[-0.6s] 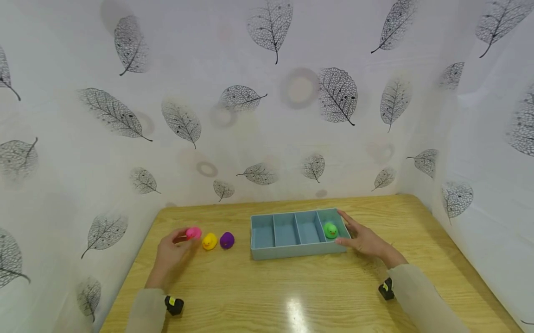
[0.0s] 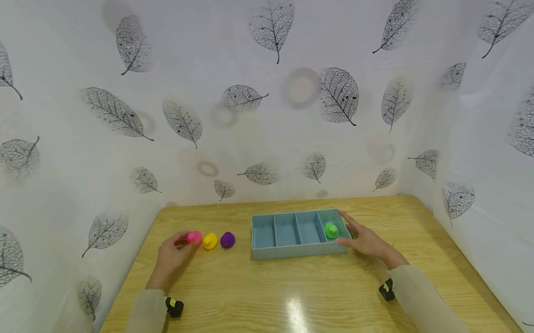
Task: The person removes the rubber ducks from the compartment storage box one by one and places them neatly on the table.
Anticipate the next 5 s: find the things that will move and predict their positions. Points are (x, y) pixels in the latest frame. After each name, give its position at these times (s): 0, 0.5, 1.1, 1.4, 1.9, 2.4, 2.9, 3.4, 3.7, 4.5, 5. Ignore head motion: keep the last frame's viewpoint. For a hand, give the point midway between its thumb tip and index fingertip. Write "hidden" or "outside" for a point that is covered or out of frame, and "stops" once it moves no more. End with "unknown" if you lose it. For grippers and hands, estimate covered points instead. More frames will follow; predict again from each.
left hand: (195, 237) (196, 239) (194, 241) (194, 241) (192, 238) (194, 221) (221, 217) (243, 214) (257, 213) (286, 215) (299, 216)

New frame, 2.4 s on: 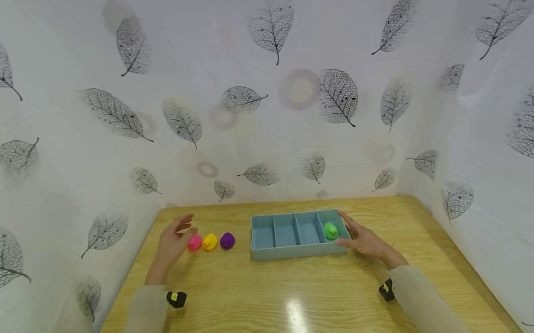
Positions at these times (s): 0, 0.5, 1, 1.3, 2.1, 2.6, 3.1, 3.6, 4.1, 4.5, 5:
left hand: (194, 222) (221, 218) (243, 214) (256, 213) (285, 216) (299, 216) (312, 219) (321, 221) (329, 221) (330, 221) (332, 227)

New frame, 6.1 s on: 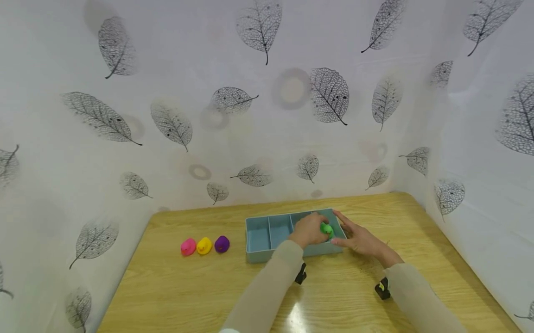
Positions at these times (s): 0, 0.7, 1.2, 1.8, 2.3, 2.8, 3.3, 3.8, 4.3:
green rubber duck: (326, 229) (327, 231) (327, 230) (327, 219) (321, 216) (307, 210) (292, 212) (277, 212) (259, 214)
left hand: (329, 231) (327, 232) (328, 230) (328, 219) (324, 216) (309, 211) (294, 211) (282, 213) (263, 214)

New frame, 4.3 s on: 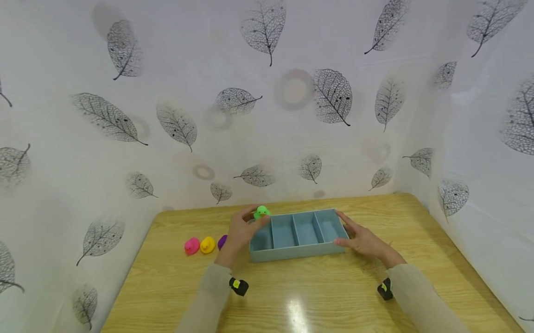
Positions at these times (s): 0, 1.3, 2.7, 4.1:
green rubber duck: (262, 214) (212, 219) (172, 238) (176, 246)
left hand: (266, 213) (211, 220) (171, 239) (175, 247)

